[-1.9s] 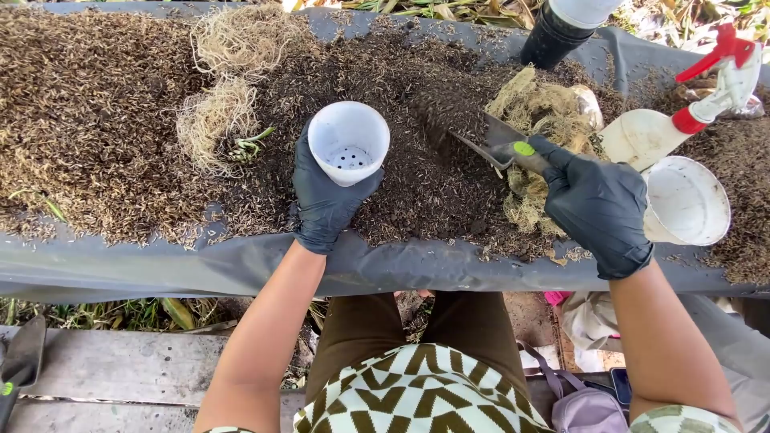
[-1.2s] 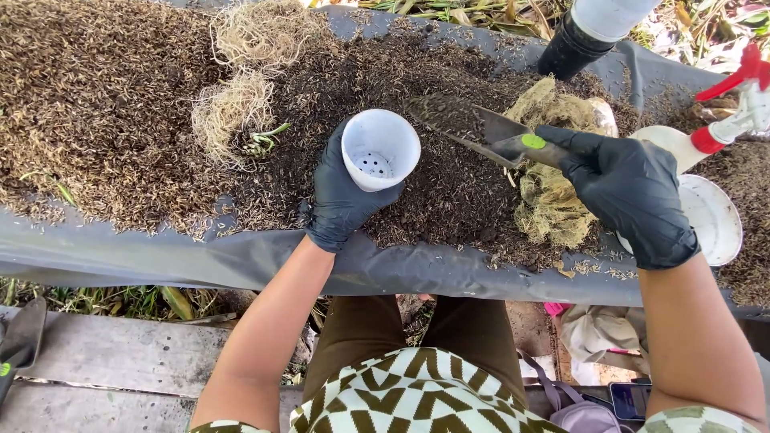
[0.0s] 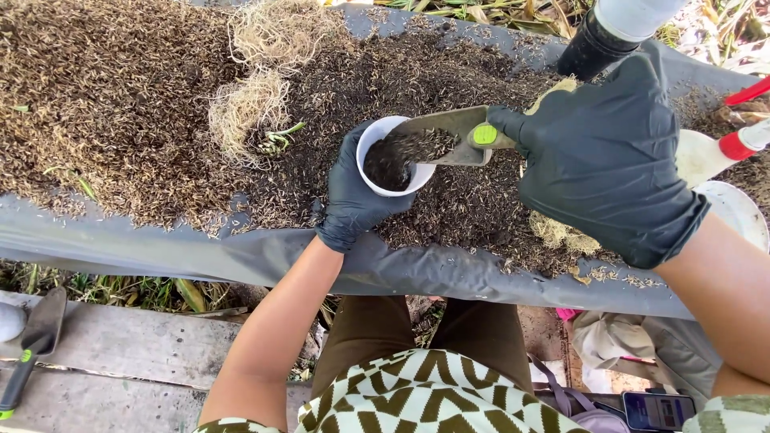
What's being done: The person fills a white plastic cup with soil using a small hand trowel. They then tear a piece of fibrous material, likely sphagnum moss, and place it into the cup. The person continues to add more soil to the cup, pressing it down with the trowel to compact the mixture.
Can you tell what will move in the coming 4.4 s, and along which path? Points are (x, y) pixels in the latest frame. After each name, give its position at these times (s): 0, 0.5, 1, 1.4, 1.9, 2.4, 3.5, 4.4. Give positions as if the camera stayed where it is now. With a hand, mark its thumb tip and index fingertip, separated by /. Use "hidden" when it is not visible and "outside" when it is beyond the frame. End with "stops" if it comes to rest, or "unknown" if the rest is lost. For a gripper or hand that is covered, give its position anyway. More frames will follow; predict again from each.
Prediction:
hand trowel with green-accented handle: (469, 136) (463, 145) (464, 163) (484, 145) (591, 189) (544, 214) (548, 165) (550, 157)
right hand: (535, 158)/(495, 125) (487, 158)/(517, 164) (509, 188)/(462, 150) (508, 164)/(569, 144) (668, 226)/(660, 174) (591, 227)/(593, 218) (595, 197)/(601, 165) (593, 183)/(608, 153)

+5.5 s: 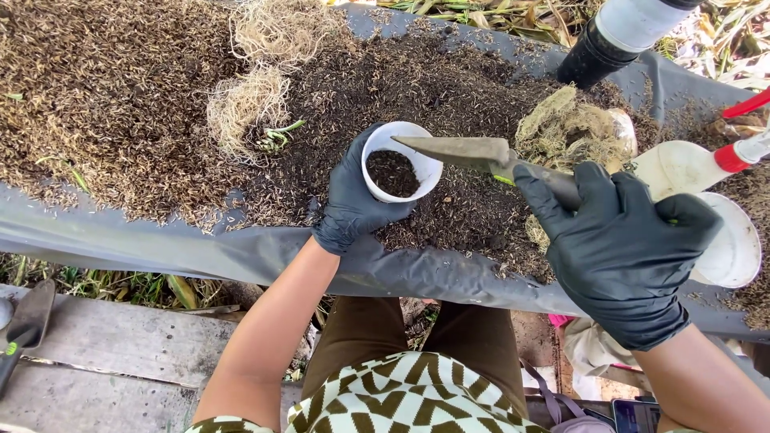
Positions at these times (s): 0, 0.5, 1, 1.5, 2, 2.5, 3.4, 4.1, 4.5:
white plastic cup with drainage holes: (402, 161) (402, 166) (388, 151) (391, 149) (389, 151) (394, 155) stops
hand trowel with green-accented handle: (496, 160) (475, 169) (584, 231) (515, 214) (526, 198) (535, 167) (465, 146) (506, 143) (583, 202)
left hand: (413, 199)/(383, 128) (414, 201)/(385, 129) (409, 181)/(365, 119) (410, 186)/(363, 117) (409, 184)/(362, 119) (408, 189)/(368, 121) stops
right hand: (520, 176)/(581, 179) (489, 184)/(545, 168) (636, 260)/(642, 220) (546, 246)/(549, 216) (567, 229)/(573, 208) (575, 193)/(593, 171) (527, 155)/(528, 143) (564, 186)/(580, 148) (647, 232)/(656, 196)

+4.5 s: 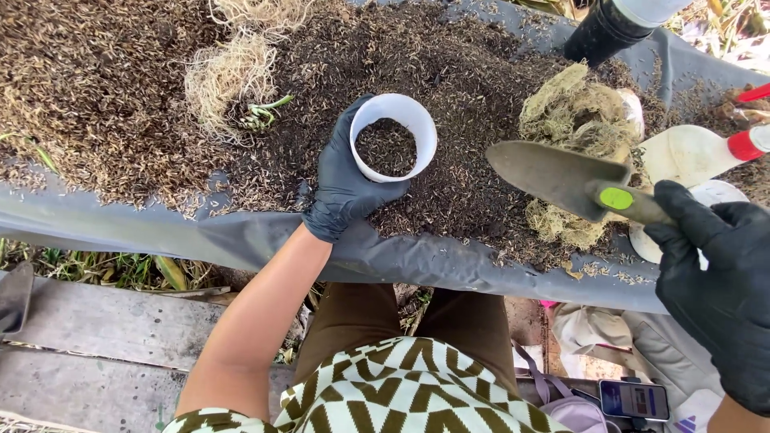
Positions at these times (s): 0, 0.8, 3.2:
hand trowel with green-accented handle: (590, 189) (515, 198) (531, 129)
left hand: (405, 176)/(369, 99) (402, 166)/(357, 95) (365, 140)/(389, 108)
right hand: (656, 223)/(668, 184) (556, 221)/(564, 205) (594, 150)/(664, 158)

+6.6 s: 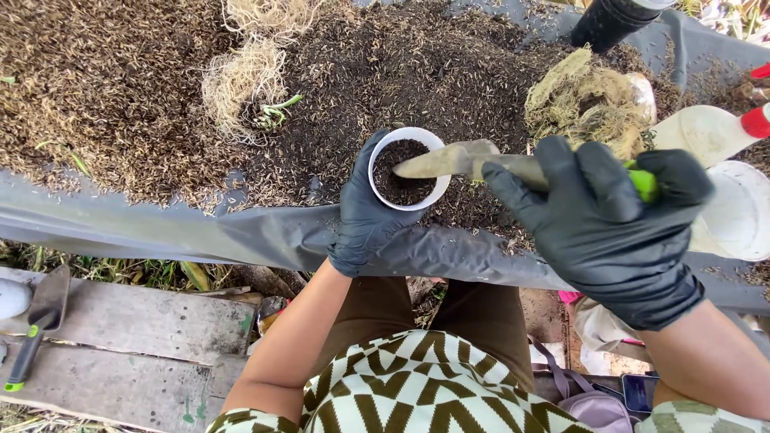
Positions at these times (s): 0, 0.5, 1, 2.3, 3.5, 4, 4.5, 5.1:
white plastic cup with drainage holes: (409, 168) (405, 163) (409, 143) (401, 138) (392, 138) stops
hand trowel with green-accented handle: (484, 161) (472, 161) (503, 145) (518, 107) (489, 121) stops
large clump of fibrous moss: (585, 111) (585, 111) (585, 111) (585, 111) (585, 111) (666, 136) (766, 152) (703, 181)
left hand: (427, 201)/(385, 132) (426, 198)/(380, 128) (421, 188)/(388, 104) (416, 177)/(373, 105) (417, 169)/(372, 103) (415, 172)/(371, 104) (419, 176)/(365, 102) (435, 172)/(351, 92)
right hand: (652, 160)/(627, 208) (610, 158)/(613, 202) (645, 124)/(623, 190) (569, 102)/(606, 112) (593, 72)/(597, 25) (624, 6)/(602, 2) outside (622, 93)/(604, 56)

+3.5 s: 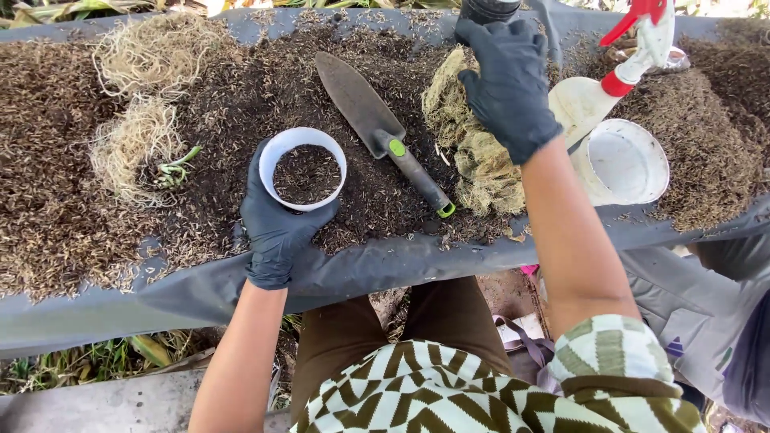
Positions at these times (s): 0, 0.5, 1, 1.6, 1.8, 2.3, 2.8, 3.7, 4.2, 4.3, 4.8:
large clump of fibrous moss: (475, 147) (478, 128) (489, 122) (488, 144) (483, 141) (487, 146) (501, 150) (483, 149) (478, 148) (485, 149) (494, 163)
small tuft of fibrous moss: hidden hidden hidden hidden hidden (490, 50) (515, 46) (501, 29) (488, 20) (479, 22) (477, 55)
left hand: (333, 194)/(271, 141) (333, 197)/(270, 143) (337, 200)/(264, 141) (345, 194)/(237, 138) (353, 189)/(252, 136) (455, 152)/(436, 104) (460, 103)/(457, 83) (460, 116)/(451, 102) (448, 117)/(443, 104) (445, 114)/(439, 99) (457, 108)/(448, 99)
right hand: (467, 71)/(458, 31) (473, 11)/(454, 10) outside (496, 85)/(472, 56) (479, 83)/(475, 62) (482, 55)/(481, 23) (503, 58)/(509, 24) (489, 39)/(500, 12) (473, 30)/(476, 38) (467, 35)/(476, 47) (455, 73)/(456, 49)

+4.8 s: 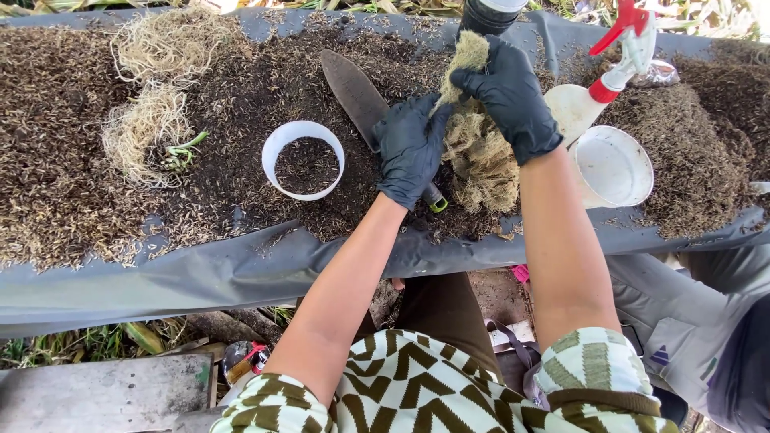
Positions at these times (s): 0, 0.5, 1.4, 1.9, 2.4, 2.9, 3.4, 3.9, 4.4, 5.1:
white plastic cup with drainage holes: (303, 160) (303, 160) (303, 160) (303, 160) (303, 160) (303, 160) (304, 164) (308, 165) (313, 164) (318, 170)
large clump of fibrous moss: (481, 156) (467, 150) (466, 133) (480, 143) (451, 137) stops
small tuft of fibrous moss: (469, 54) (460, 45) (465, 32) (533, 8) (463, 113) (399, 70) (291, 157) (307, 184) (296, 169) (306, 183)
left hand: (449, 103)/(442, 96) (437, 108)/(437, 113) (436, 120)/(433, 127) (438, 94)/(427, 90) (408, 180)/(409, 161) (329, 206)/(248, 121) (330, 193)/(252, 116) (331, 194)/(257, 123) (333, 198)/(262, 124) (335, 213)/(273, 124)
right hand: (448, 70)/(451, 49) (442, 47)/(452, 27) (472, 40)/(479, 35) (518, 10)/(523, 4) (457, 119)/(466, 98) (402, 73)/(413, 65) (306, 149)/(288, 140) (308, 172)/(307, 164) (299, 149)/(320, 136) (327, 177)/(334, 171)

